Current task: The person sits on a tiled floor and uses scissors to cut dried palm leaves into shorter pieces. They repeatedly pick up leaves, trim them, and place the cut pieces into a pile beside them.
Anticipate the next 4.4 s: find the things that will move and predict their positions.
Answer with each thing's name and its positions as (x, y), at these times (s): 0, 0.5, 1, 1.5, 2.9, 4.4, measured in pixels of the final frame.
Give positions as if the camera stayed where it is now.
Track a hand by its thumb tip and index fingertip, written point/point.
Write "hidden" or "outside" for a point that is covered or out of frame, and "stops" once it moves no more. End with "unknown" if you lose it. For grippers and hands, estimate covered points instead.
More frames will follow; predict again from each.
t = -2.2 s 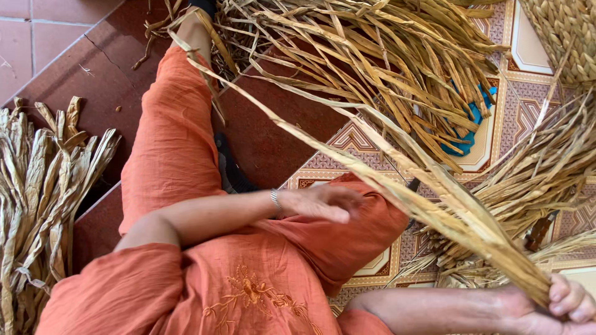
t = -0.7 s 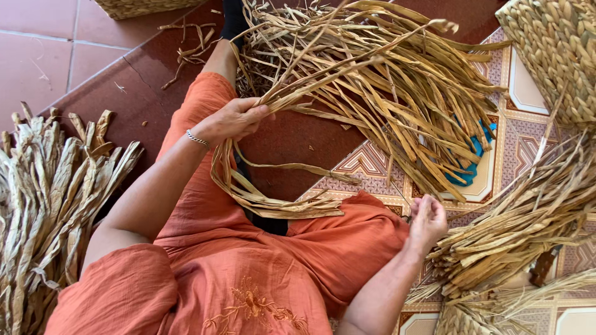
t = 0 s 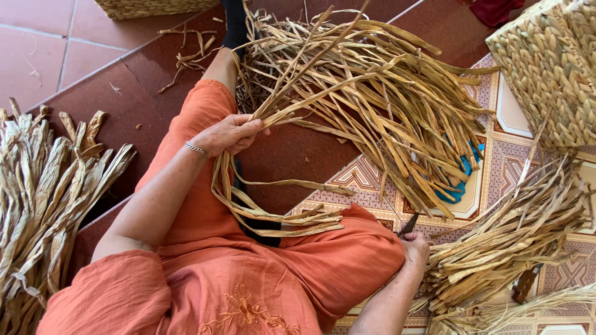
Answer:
black metal scissors: (408, 228) (416, 242) (398, 213) (303, 155) (359, 106) (359, 123)
bunch of long dried palm leaves: (250, 123) (246, 125) (248, 130) (245, 135) (252, 140) (255, 142)
left hand: (260, 122)/(265, 134) (257, 123)/(264, 136) (260, 128)/(266, 138) (264, 134)/(267, 142) (265, 142)/(263, 152) (267, 145)/(274, 151)
right hand: (398, 236)/(408, 233) (411, 246)/(422, 243) (427, 217)/(394, 188) (299, 149)/(295, 143) (353, 93)/(348, 92) (343, 116)/(358, 95)

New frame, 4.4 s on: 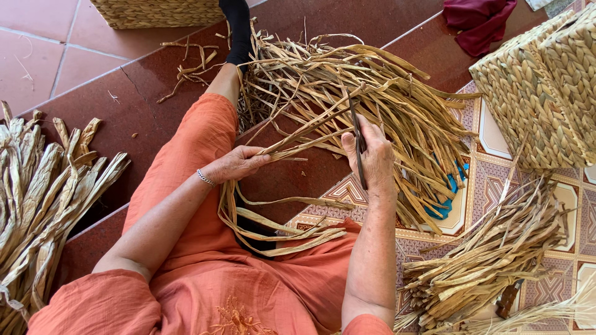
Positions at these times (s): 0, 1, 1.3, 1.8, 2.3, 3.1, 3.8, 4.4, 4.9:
black metal scissors: (358, 141) (297, 166) (284, 161) (296, 165) stops
bunch of long dried palm leaves: (256, 155) (239, 143) (223, 144) (202, 144) (183, 151) (248, 172) outside (506, 273) (500, 271)
left hand: (268, 159)/(274, 165) (247, 138)/(259, 139) (226, 124)/(234, 131) (150, 90)/(169, 101) (103, 87)/(120, 90) (188, 79)/(197, 87) (310, 142)/(310, 131) (296, 138)/(297, 129) (296, 146)/(298, 140)
right hand: (345, 136)/(358, 116) (297, 181)/(299, 161) (292, 174)/(289, 154) (246, 189)/(253, 176) (251, 202)/(261, 191) (314, 246)/(319, 216) outside (483, 289)/(483, 294) (465, 282)/(481, 293)

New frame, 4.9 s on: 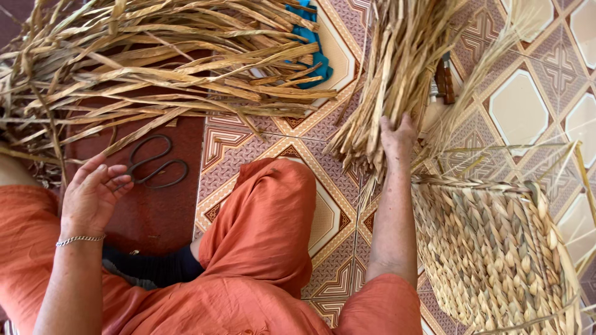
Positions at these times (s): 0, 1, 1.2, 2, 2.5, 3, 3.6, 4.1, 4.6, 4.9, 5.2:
black metal scissors: (149, 166) (149, 166) (149, 166) (149, 166) (150, 179) (157, 186) (134, 214) (140, 215) (139, 211) (156, 184) (156, 181)
small bunch of dried palm leaves: hidden hidden hidden (114, 174) (33, 192) (40, 187) (50, 183) (34, 177) (25, 171) stops
left hand: (102, 167)/(102, 156) (82, 190)/(66, 162) (91, 184)/(81, 163) (73, 205)/(65, 205) (38, 254)/(60, 241) (47, 247)/(55, 244) (61, 244)/(66, 243) (62, 246)/(66, 245) (55, 250)/(59, 249) outside outside
right hand: (381, 119)/(404, 112) (147, 184)/(121, 170) (151, 188)/(124, 174) (171, 136)/(165, 139) (154, 189)/(135, 174) (140, 213)/(140, 184) (97, 243)/(98, 217) (102, 238)/(106, 224) (102, 229)/(109, 223) (118, 195)/(124, 195) (121, 195)/(125, 190)

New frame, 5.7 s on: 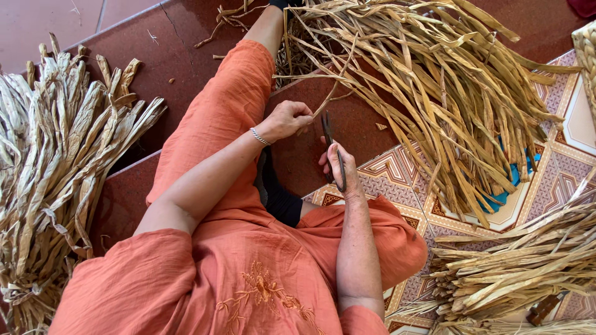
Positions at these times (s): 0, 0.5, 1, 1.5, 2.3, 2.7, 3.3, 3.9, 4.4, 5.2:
black metal scissors: (332, 151) (324, 158) (324, 159) (359, 149) (329, 174) (294, 210) (346, 161) (361, 156) (393, 159) (368, 156)
small bunch of dried palm leaves: (337, 82) (341, 87) (347, 83) (347, 83) (313, 117) (303, 103) (281, 115) (307, 122) (315, 188) (324, 149)
left hand: (311, 119)/(310, 120) (308, 131)/(305, 134) (259, 61)/(262, 49) (327, 147)/(338, 132) (304, 71)/(309, 77) (310, 45)/(319, 53) (278, 67)/(284, 62) (329, 127)/(327, 115) (304, 192)/(302, 189) (353, 124)/(354, 122)
right hand: (332, 144)/(323, 139) (324, 152)/(315, 150) (319, 155)/(319, 151) (345, 143)/(353, 140) (316, 188)/(315, 173) (293, 224)/(285, 212) (341, 162)/(332, 150) (357, 145)/(351, 142) (385, 146)/(391, 145) (366, 148)/(357, 138)

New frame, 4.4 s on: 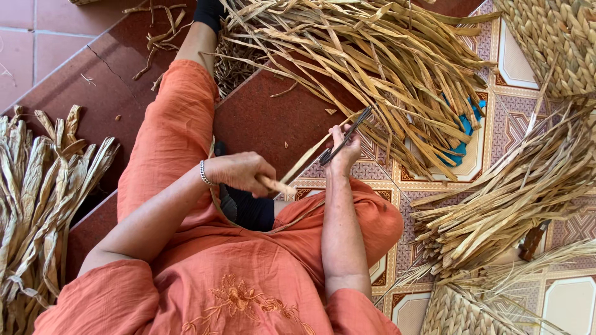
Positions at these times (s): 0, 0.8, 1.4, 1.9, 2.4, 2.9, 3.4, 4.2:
black metal scissors: (345, 138) (314, 141) (317, 142) (323, 145) (329, 141) (339, 145) (340, 145) (303, 130)
small bunch of dried palm leaves: (275, 184) (272, 145) (268, 151) (245, 136) (146, 38) (245, 81) (244, 88) (190, 109)
single dried palm leaf: hidden hidden hidden hidden hidden hidden (277, 80) (282, 112)
left hand: (265, 191)/(263, 189) (293, 114)/(295, 113) (296, 126)/(298, 129) (246, 76)/(254, 88) (176, 2)/outside (298, 96)/(312, 77) (291, 104)/(292, 97) (240, 110)/(242, 114)
right hand: (335, 128)/(341, 126) (311, 134)/(303, 127) (317, 134)/(306, 131) (322, 129)/(313, 140) (323, 127)/(321, 140) (348, 126)/(331, 133) (342, 128)/(333, 132) (300, 128)/(306, 120)

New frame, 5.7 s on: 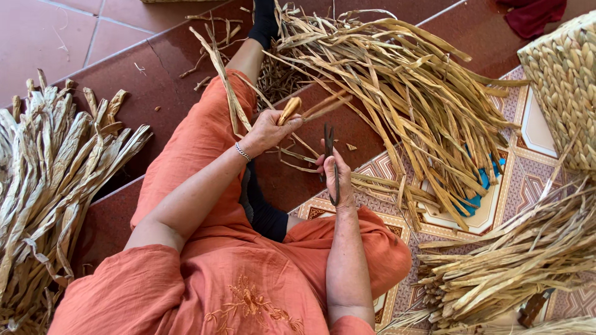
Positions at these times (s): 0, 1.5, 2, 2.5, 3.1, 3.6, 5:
black metal scissors: (331, 163) (321, 153) (319, 155) (314, 167) (331, 165) (331, 168) (404, 188)
small bunch of dried palm leaves: (244, 116) (240, 110) (237, 92) (233, 98) (248, 124) (248, 117) (279, 142)
single dried palm leaf: (307, 149) (303, 142) (294, 157) (307, 149) (358, 170) (361, 172) (322, 136)
left hand: (300, 122)/(300, 124) (280, 107)/(282, 110) (262, 104)/(264, 105) (267, 94)/(278, 97) (299, 141)/(299, 139) (290, 123)/(290, 127) (318, 171)/(324, 166)
right hand: (328, 157)/(326, 141) (313, 158)/(322, 153) (316, 156)/(321, 154) (308, 163)/(314, 160) (328, 155)/(318, 151) (328, 157)/(319, 160) (411, 174)/(401, 176)

